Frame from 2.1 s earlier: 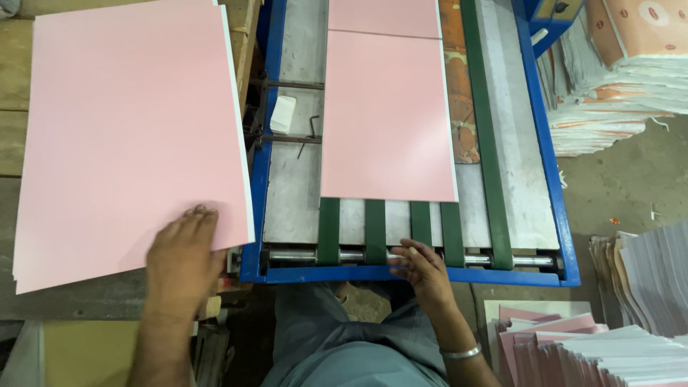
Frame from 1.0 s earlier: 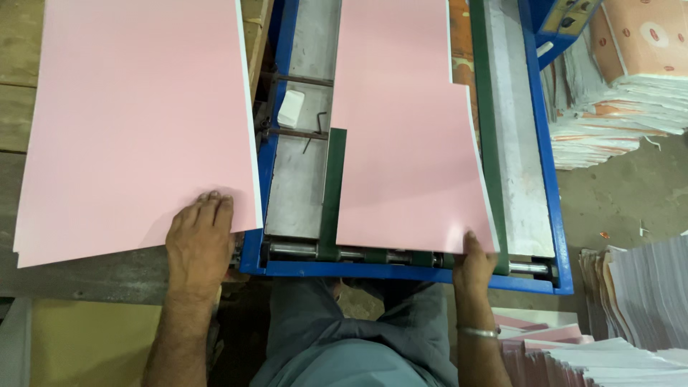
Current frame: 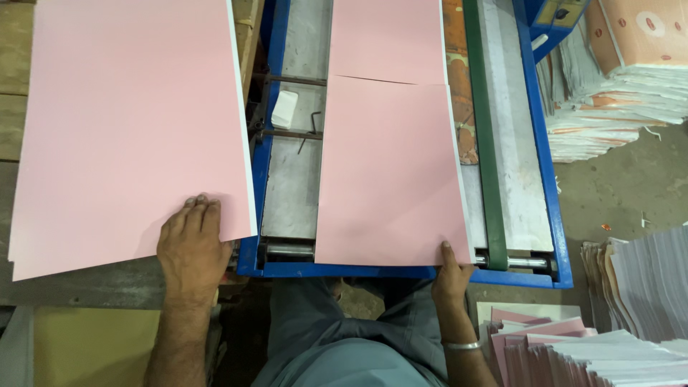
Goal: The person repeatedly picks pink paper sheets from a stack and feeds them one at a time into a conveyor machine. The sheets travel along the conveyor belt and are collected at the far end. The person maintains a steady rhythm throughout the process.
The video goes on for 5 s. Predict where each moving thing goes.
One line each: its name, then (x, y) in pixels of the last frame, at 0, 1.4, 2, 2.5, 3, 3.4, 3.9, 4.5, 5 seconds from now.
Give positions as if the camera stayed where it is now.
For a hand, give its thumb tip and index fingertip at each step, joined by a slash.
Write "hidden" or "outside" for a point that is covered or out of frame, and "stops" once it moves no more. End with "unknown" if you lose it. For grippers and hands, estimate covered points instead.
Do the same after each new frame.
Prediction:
pink paper sheet: (391, 170) (380, 45) (380, 45) (380, 45) (380, 45) (380, 45) (380, 45) (380, 45) hidden
pink paper sheet: (133, 129) (248, 165) (400, 160) (389, 202) (391, 183) (386, 162) (373, 45) stops
pink paper sheet: hidden (97, 132) (97, 132) (97, 132) (97, 132) (97, 132) (97, 132) (242, 186) (394, 154)
left hand: (216, 225)/(213, 201) (330, 261)/(331, 225) (223, 215)/(222, 192) (225, 219)/(224, 199) (224, 223)/(227, 205) (225, 223)/(226, 204) (226, 232)/(219, 200) (338, 264)/(342, 231) (224, 215)/(222, 190)
right hand: (447, 243)/(450, 238) (352, 254)/(335, 241) (466, 226)/(471, 220) (453, 284)/(454, 279) (448, 259)/(450, 249) (442, 232)/(436, 224) (436, 253)/(424, 247) (357, 247)/(341, 237) (462, 220)/(470, 218)

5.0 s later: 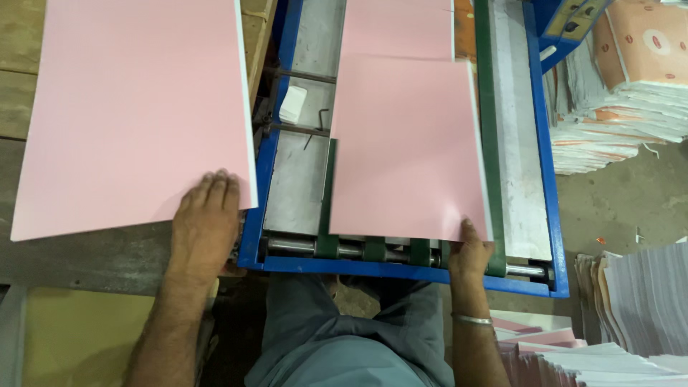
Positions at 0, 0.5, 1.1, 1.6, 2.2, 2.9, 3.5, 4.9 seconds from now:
pink paper sheet: (409, 148) (401, 190) (403, 175) (397, 146) (387, 59) stops
pink paper sheet: (138, 108) (138, 108) (138, 108) (138, 108) (138, 118) (337, 149) (401, 175) (383, 140)
left hand: (234, 204)/(232, 179) (234, 205)/(228, 187) (228, 215)/(222, 190) (224, 217)/(226, 194) (213, 217)/(212, 185) (281, 224)/(263, 191) (230, 214)/(234, 195) (226, 218)/(231, 193)
right hand: (467, 222)/(475, 221) (459, 276)/(461, 272) (451, 263)/(453, 260) (446, 234)/(438, 230) (430, 243)/(420, 236) (430, 220)/(433, 210) (463, 250)/(467, 242) (442, 227)/(435, 225)

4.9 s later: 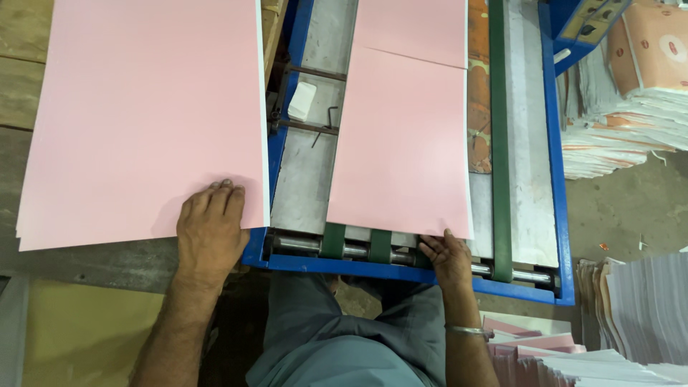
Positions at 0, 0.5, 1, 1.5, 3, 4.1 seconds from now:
pink paper sheet: (404, 143) (409, 89) (409, 89) (409, 89) (409, 89) hidden
pink paper sheet: (146, 118) (148, 111) (131, 114) (296, 142) (405, 149) (420, 76)
pink paper sheet: hidden hidden hidden (114, 119) (150, 126) (340, 150)
left hand: (234, 213)/(239, 188) (238, 229)/(235, 182) (210, 183)/(211, 161) (338, 253)/(329, 212) (245, 212)/(232, 187) (284, 227)/(265, 193)
right hand: (448, 229)/(441, 226) (437, 245)/(427, 236) (381, 241)/(369, 229) (401, 217)/(397, 211) (450, 234)/(445, 230) (434, 229)/(436, 222)

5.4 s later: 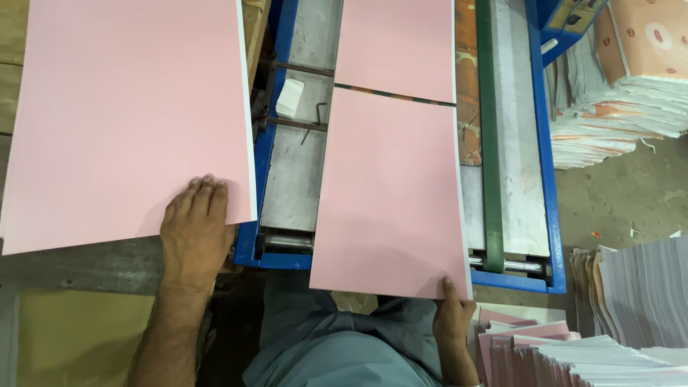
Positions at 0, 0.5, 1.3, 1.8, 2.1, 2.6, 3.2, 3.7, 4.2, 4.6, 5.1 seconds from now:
pink paper sheet: (392, 191) (392, 158) (393, 40) (393, 40) (393, 40) (393, 40) (393, 40) (393, 40) (393, 40) (393, 40) hidden
pink paper sheet: (129, 116) (129, 116) (114, 115) (287, 145) (386, 153) (394, 198) (396, 196) (385, 176) (422, 189) stops
pink paper sheet: hidden hidden hidden (117, 113) (117, 113) (117, 113) (117, 113) (117, 113) (117, 113) (165, 161) (376, 187)
left hand: (228, 210)/(221, 183) (221, 211)/(223, 190) (214, 205)/(211, 175) (326, 251)/(312, 214) (227, 203)/(219, 172) (224, 207)/(224, 186) (219, 206)/(223, 188) (216, 210)/(221, 192) (226, 222)/(216, 184) (266, 226)/(268, 202) (261, 227)/(237, 188)
right hand: (449, 280)/(442, 279) (446, 235)/(448, 229) (414, 241)/(403, 232) (397, 227)/(396, 218) (457, 223)/(461, 216) (454, 277)/(457, 275) (447, 274)/(445, 267) (439, 240)/(434, 235) (428, 262)/(419, 252) (384, 265)/(372, 250) (451, 254)/(458, 243)

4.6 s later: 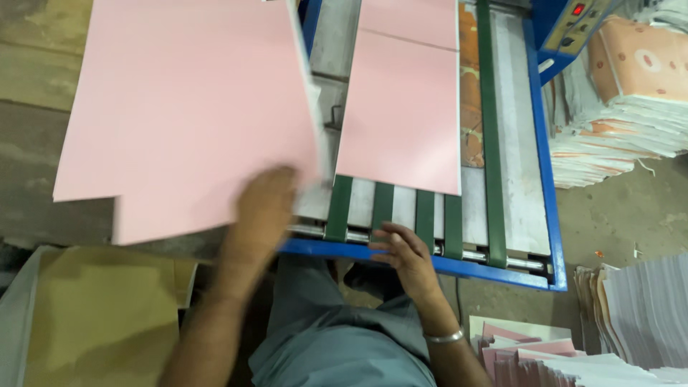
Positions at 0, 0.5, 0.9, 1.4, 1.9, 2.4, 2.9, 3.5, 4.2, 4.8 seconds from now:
pink paper sheet: (215, 113) (390, 154) (417, 196) (409, 207) (418, 175) (420, 147) (408, 12) stops
pink paper sheet: (97, 102) (97, 102) (97, 102) (97, 102) (97, 102) (97, 102) (97, 102) (189, 98) (329, 153) (411, 162)
left hand: (290, 190)/(293, 169) (285, 192)/(266, 156) (254, 176)/(250, 166) (265, 186)/(249, 162) (265, 186)/(249, 162) (263, 186)/(249, 164) (260, 181)/(249, 161) (252, 193)/(242, 161) (325, 238)/(311, 199) (245, 179)/(246, 163)
right hand: (395, 236)/(384, 225) (459, 234)/(466, 225) (471, 273)/(475, 267) (460, 286)/(460, 282) (463, 245)/(468, 246) (461, 211)/(455, 210) (452, 243)/(447, 234) (436, 248)/(430, 241) (419, 222)/(424, 212) (462, 252)/(461, 247)

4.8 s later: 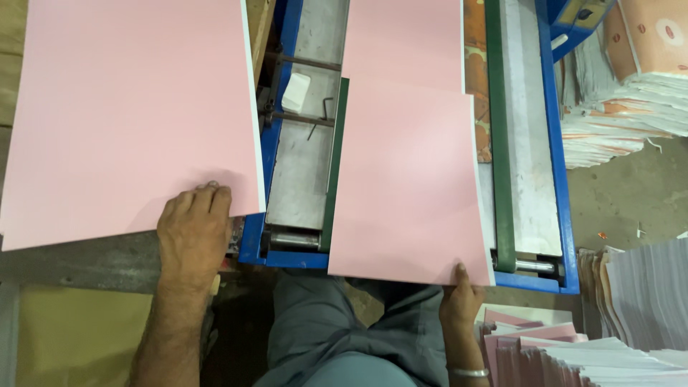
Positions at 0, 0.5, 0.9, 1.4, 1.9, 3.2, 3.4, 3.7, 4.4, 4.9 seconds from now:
pink paper sheet: (409, 181) (401, 149) (402, 124) (416, 38) (416, 38) (416, 38) (416, 38) (416, 38) (416, 38) hidden
pink paper sheet: (131, 113) (131, 113) (131, 113) (137, 127) (309, 139) (400, 181) (402, 169) (402, 148) (408, 100) (408, 100)
pink paper sheet: hidden hidden hidden hidden (130, 118) (130, 118) (130, 118) (130, 118) (140, 110) (264, 153)
left hand: (224, 206)/(223, 189) (220, 208)/(221, 188) (221, 218)/(220, 190) (213, 220)/(215, 191) (306, 247)/(293, 213) (220, 207)/(224, 195) (221, 207)/(224, 193) (225, 207)/(224, 190) (214, 214)/(219, 184) (357, 279)/(352, 237)
right hand: (462, 265)/(461, 258) (454, 230)/(452, 228) (441, 211)/(433, 212) (399, 235)/(387, 224) (411, 224)/(406, 217) (454, 266)/(458, 259) (452, 250)/(458, 242) (450, 225)/(454, 219) (420, 237)/(408, 229) (370, 236)/(360, 226)

